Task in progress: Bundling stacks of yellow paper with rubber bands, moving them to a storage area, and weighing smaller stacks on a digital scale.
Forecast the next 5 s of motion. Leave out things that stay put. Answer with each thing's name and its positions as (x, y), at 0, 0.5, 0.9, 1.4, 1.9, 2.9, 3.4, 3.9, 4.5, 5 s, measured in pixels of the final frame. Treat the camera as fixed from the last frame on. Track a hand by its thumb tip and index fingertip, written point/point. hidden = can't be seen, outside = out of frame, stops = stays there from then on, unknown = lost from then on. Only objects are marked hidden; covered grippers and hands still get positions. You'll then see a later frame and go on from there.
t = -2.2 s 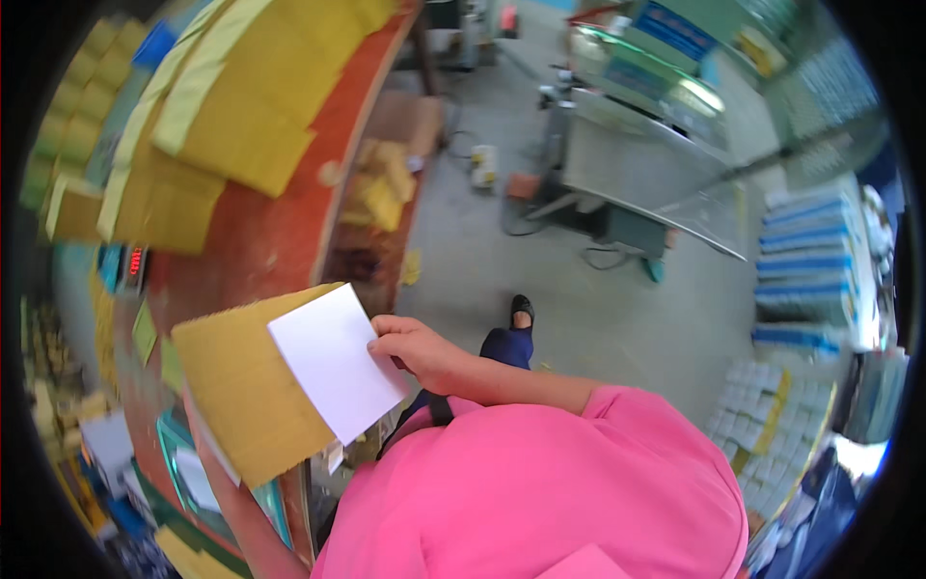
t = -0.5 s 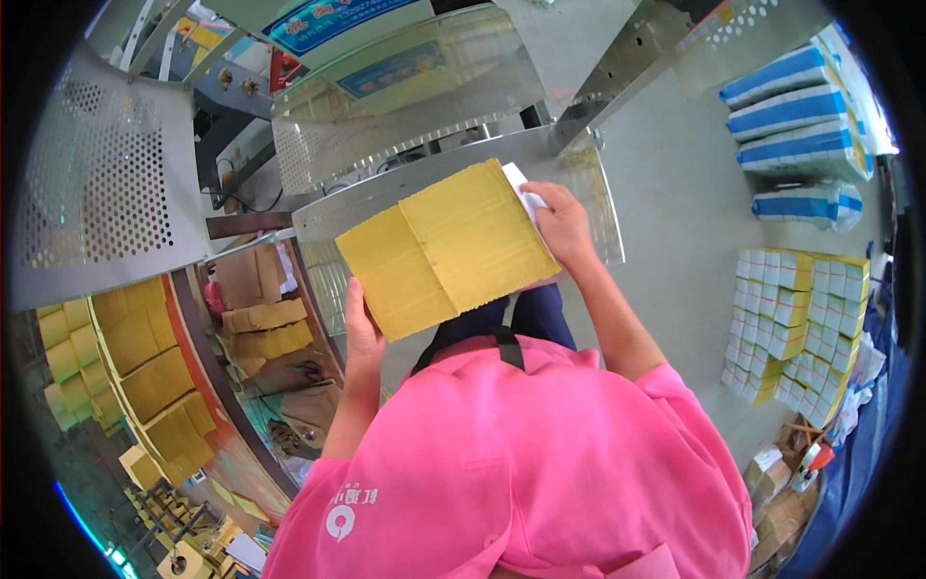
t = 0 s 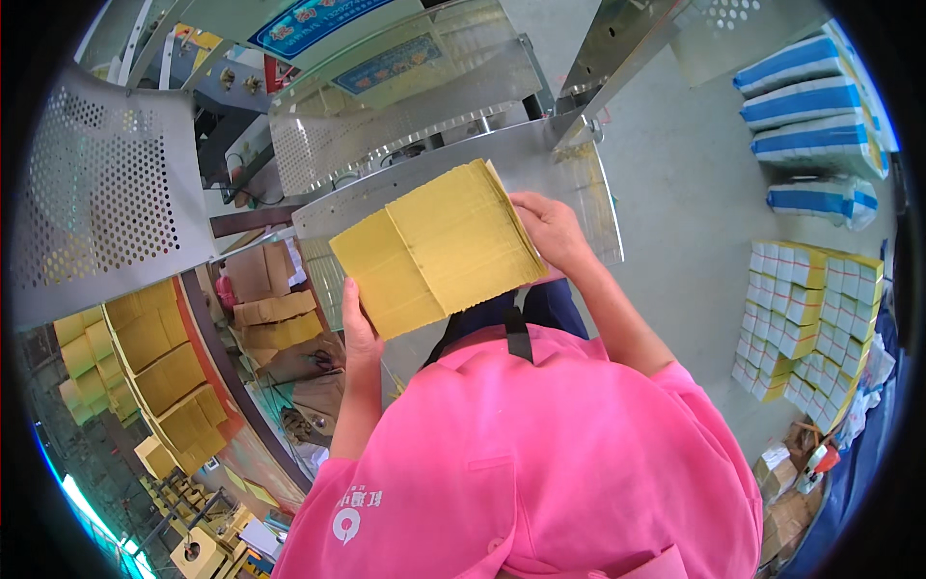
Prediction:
yellow paper stack: (437, 248) (438, 250) (435, 248) (446, 142) (448, 137) (459, 126) (439, 179) (446, 209) (451, 210) (443, 203)
left hand: (347, 281)/(371, 262) (346, 281)/(370, 261) (347, 271)/(376, 250) (356, 155)/(393, 139) (379, 151)/(386, 133) (391, 134)/(407, 126) (378, 203)/(389, 198) (369, 219)/(369, 206) (347, 198)/(370, 201) (350, 234)/(361, 198)
right hand: (516, 213)/(507, 203) (509, 204)/(500, 185) (514, 202)/(497, 189) (526, 102)/(506, 97) (525, 100)/(507, 94) (533, 109)/(518, 111) (515, 146)/(497, 141) (536, 190)/(533, 182) (543, 195)/(538, 193) (550, 202)/(535, 167)

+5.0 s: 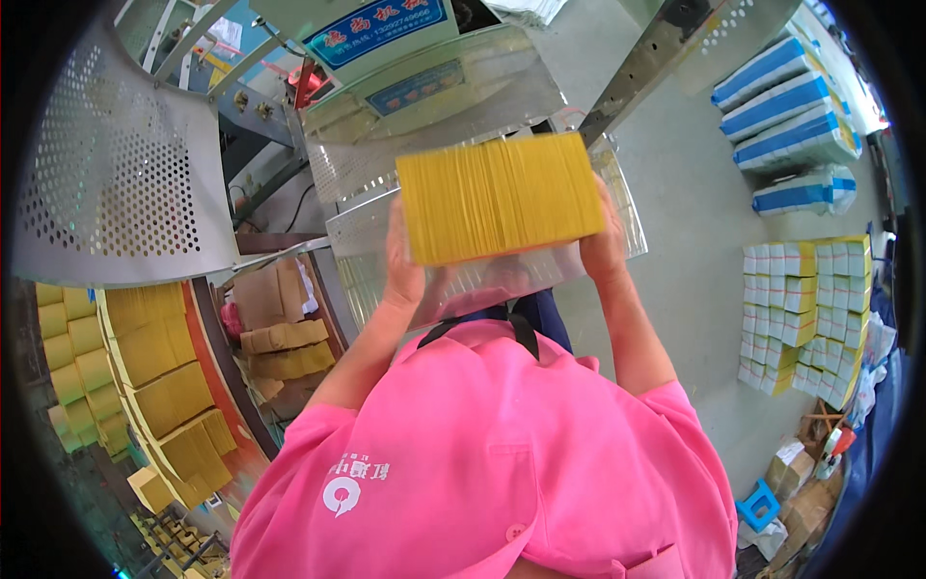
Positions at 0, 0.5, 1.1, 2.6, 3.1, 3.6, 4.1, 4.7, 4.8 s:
yellow paper stack: (501, 197) (502, 199) (453, 202) (761, 382) (760, 371) (762, 360) (768, 355) hidden hidden
left hand: (410, 226)/(415, 196) (461, 228)/(439, 169) (396, 225)/(400, 209) (799, 365)/(792, 370) (786, 357)/(783, 360) (780, 351)/(778, 357) (710, 419)/(694, 418) (645, 450)/(639, 444) (616, 477)/(611, 471)
right hand: (594, 192)/(576, 166) (560, 204)/(547, 158) (579, 194)/(563, 173) (795, 409)/(789, 402) (797, 365)/(788, 367) (797, 355)/(794, 354) (741, 439)/(740, 433) (732, 345)/(730, 338) (712, 332)/(709, 325)

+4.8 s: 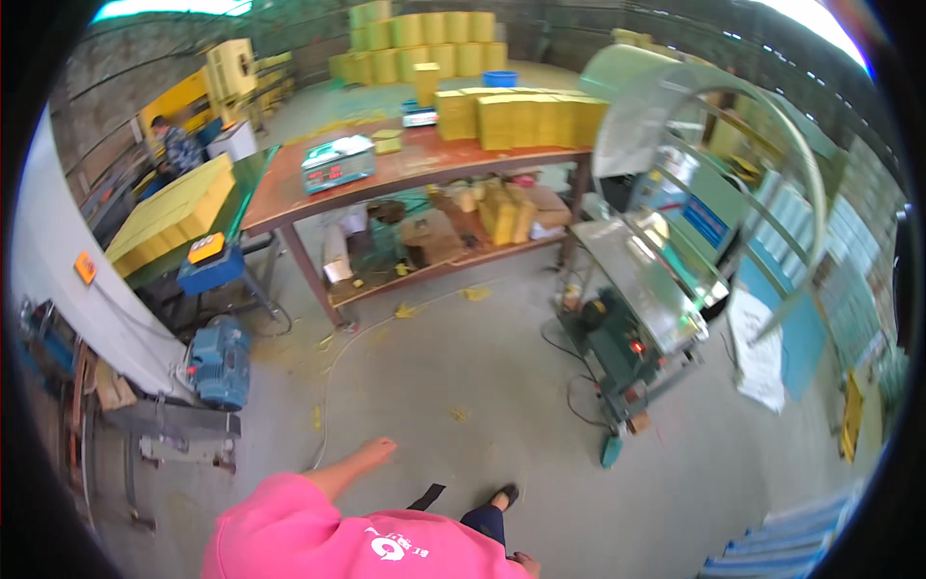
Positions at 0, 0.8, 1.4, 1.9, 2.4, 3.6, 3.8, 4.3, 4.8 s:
white paper sheet: hidden (361, 143) (361, 143) (357, 140) (351, 132) (384, 103) (410, 140) (490, 95) (492, 101)
white paper sheet: hidden hidden hidden hidden (364, 154) (404, 129) (451, 161) (465, 162) (465, 161)
left hand: (395, 444)/(395, 447) (364, 299)/(364, 307) (366, 147)/(343, 138) (352, 154)/(344, 148) (360, 148)/(354, 146) (364, 116)/(360, 112) (401, 148)/(403, 146) (477, 99)/(476, 99) (478, 106)/(472, 104)
right hand: (552, 553)/(557, 550) (547, 341)/(546, 342) (427, 213)/(423, 218) (393, 152)/(389, 153) (368, 146)/(364, 144) (415, 130)/(416, 130) (463, 156)/(464, 156) (477, 161)/(478, 160) (475, 162)/(476, 160)

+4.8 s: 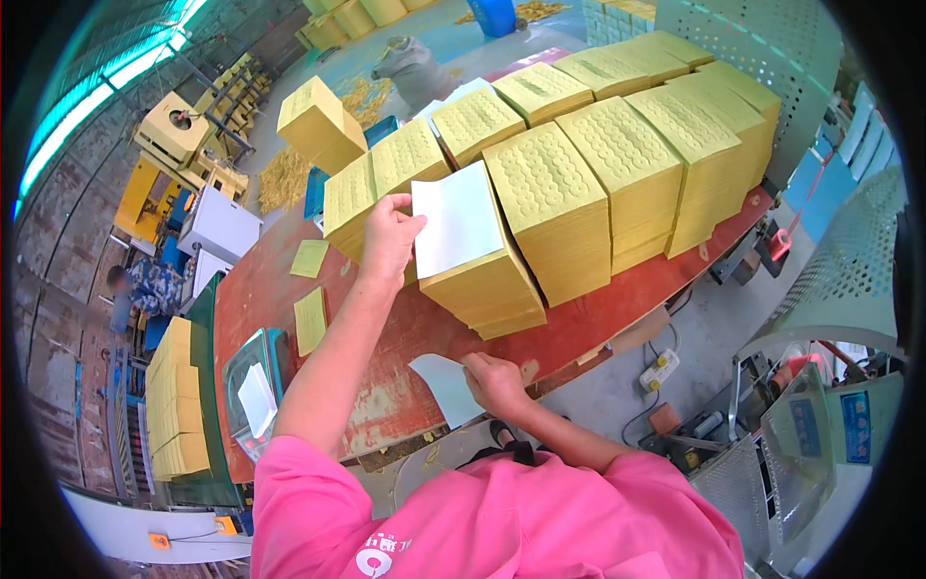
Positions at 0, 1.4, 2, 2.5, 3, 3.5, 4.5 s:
yellow paper stack: (482, 272) (460, 428) (461, 413) (684, 545) (731, 546) (724, 543) (735, 554)
white paper sheet: (456, 219) (444, 418) (384, 389) (639, 503) hidden hidden hidden
white paper sheet: (447, 388) (523, 456) (498, 496) outside outside (735, 568) hidden
left hand: (427, 218)/(413, 202) (440, 361)/(465, 343) (393, 362)/(416, 336) (658, 496)/(669, 475) (706, 502)/(711, 493) (716, 507)/(719, 500) (726, 511)/(724, 508)
right hand: (470, 372)/(471, 368) (524, 429)/(524, 431) (518, 475)/(521, 475) outside outside (740, 562)/(745, 550) outside/(746, 568)

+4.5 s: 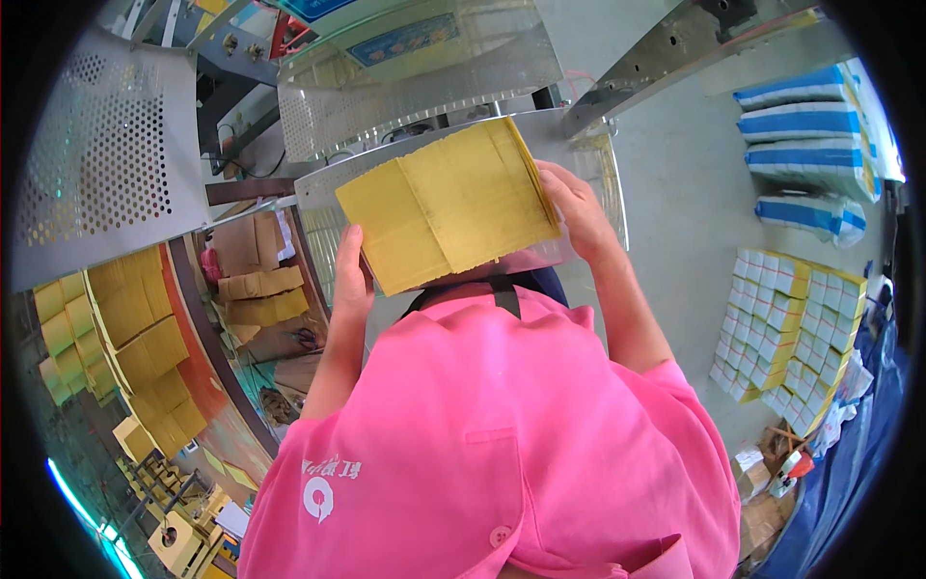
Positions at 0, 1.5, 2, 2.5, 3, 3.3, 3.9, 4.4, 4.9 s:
yellow paper stack: (449, 206) (507, 154) (506, 151) (504, 152) (505, 153) (507, 154) (500, 155) (487, 166) (474, 162)
left hand: (354, 228)/(374, 216) (434, 159)/(425, 143) (429, 161)/(419, 148) (429, 162)/(421, 147) (430, 163)/(423, 148) (433, 162)/(425, 147) (389, 156)/(422, 150) (393, 152)/(413, 156) (392, 202)/(394, 184)
right hand: (550, 169)/(526, 166) (563, 214)/(567, 210) (551, 218)/(554, 214) (556, 217)/(557, 214) (556, 217)/(556, 216) (559, 217)/(559, 215) (604, 148)/(592, 147) (579, 147)/(564, 142) (574, 164)/(559, 137)

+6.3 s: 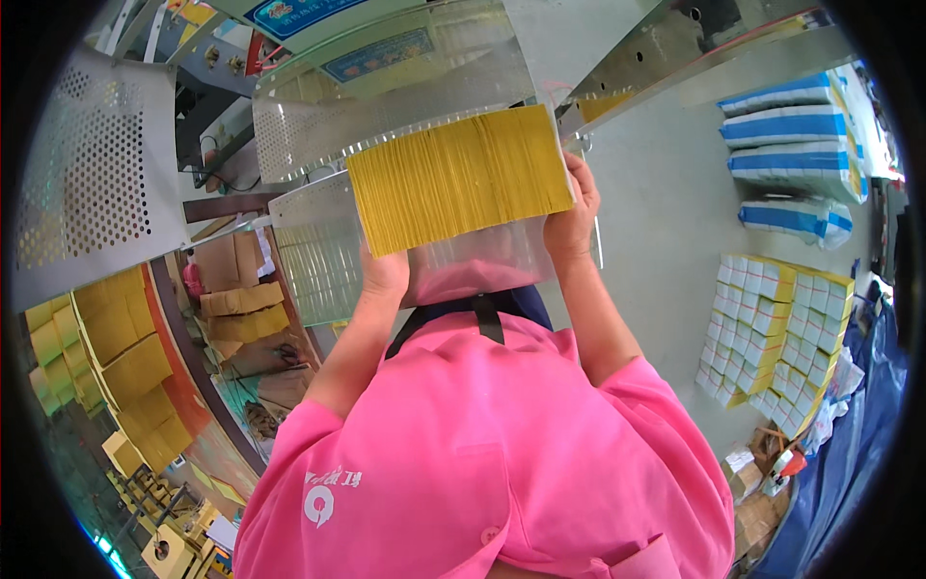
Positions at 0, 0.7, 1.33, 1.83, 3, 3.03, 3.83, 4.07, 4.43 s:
yellow paper stack: (460, 178) (466, 173) (453, 208) (455, 206) (444, 236) stops
left hand: (375, 215)/(387, 196) (371, 218)/(381, 198) (346, 212)/(376, 216) (349, 213)/(383, 200) (354, 232)/(382, 221) stops
right hand: (560, 167)/(549, 157) (566, 168)/(551, 163) (543, 171)/(535, 175) (554, 171)/(538, 155) (533, 200)/(528, 161) (531, 205)/(524, 165) (524, 190)/(530, 141) (524, 187)/(531, 141) (529, 196)/(533, 139)

